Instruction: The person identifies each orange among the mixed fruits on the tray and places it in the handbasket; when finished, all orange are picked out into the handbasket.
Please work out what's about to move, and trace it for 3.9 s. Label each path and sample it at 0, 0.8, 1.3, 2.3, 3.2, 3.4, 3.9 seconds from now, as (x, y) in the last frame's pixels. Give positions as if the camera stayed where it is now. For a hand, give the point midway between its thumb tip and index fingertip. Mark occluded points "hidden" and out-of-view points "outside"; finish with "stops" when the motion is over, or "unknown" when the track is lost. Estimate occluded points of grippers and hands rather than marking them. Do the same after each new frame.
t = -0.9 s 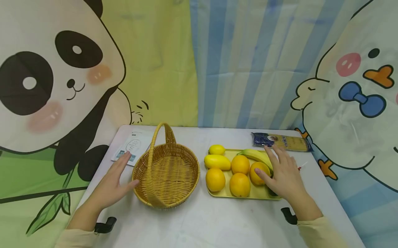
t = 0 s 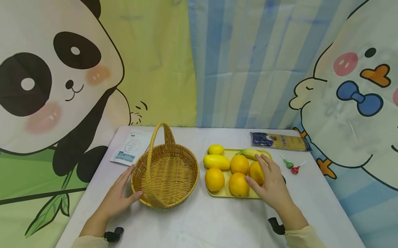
right hand: (250, 167) (243, 174) (240, 177) (236, 183) stops

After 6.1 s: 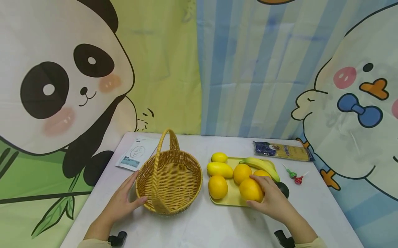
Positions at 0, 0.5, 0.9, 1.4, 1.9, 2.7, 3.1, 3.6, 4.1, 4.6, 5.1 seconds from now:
orange: (251, 190) (250, 185) (248, 182) (245, 178) (241, 175) (230, 169) (225, 167) (218, 164) (209, 164) (201, 163) (193, 163)
right hand: (247, 189) (246, 184) (244, 181) (241, 178) (237, 174) (226, 168) (221, 166) (214, 163) (205, 164) (196, 164) (187, 164)

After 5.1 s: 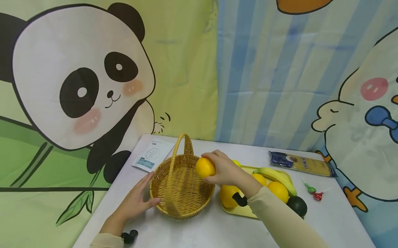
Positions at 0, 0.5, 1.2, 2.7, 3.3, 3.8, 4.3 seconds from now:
orange: (206, 168) (197, 168) (187, 170) (175, 177) (171, 178) (170, 179) (168, 187)
right hand: (200, 169) (191, 170) (183, 172) (170, 183) (167, 181) (166, 181) (167, 167)

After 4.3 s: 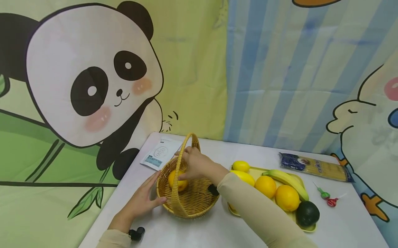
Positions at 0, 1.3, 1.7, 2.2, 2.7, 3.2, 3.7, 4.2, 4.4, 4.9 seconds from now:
right hand: (174, 167) (215, 145) (227, 146) (239, 153) (243, 165) (243, 176) (239, 186) (235, 192) (235, 194) (234, 196)

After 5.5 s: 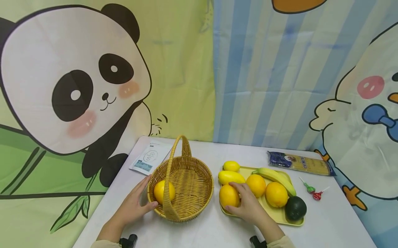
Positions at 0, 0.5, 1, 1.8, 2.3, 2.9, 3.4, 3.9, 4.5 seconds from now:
orange: (229, 196) (230, 196) (232, 197) (236, 195) (238, 190) (237, 186) (235, 181) (232, 175) (226, 169)
right hand: (225, 196) (225, 196) (227, 197) (231, 194) (234, 189) (234, 185) (232, 180) (230, 174) (223, 167)

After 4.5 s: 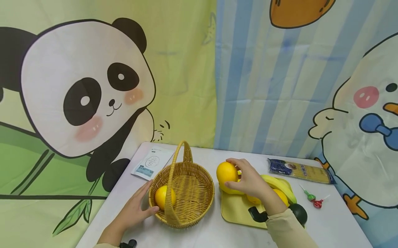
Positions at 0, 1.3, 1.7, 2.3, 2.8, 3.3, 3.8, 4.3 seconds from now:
orange: (227, 174) (210, 166) (204, 166) (193, 168) (184, 172) (179, 175) (175, 179) (174, 180)
right hand: (224, 173) (206, 166) (200, 165) (188, 168) (180, 171) (175, 175) (172, 179) (172, 181)

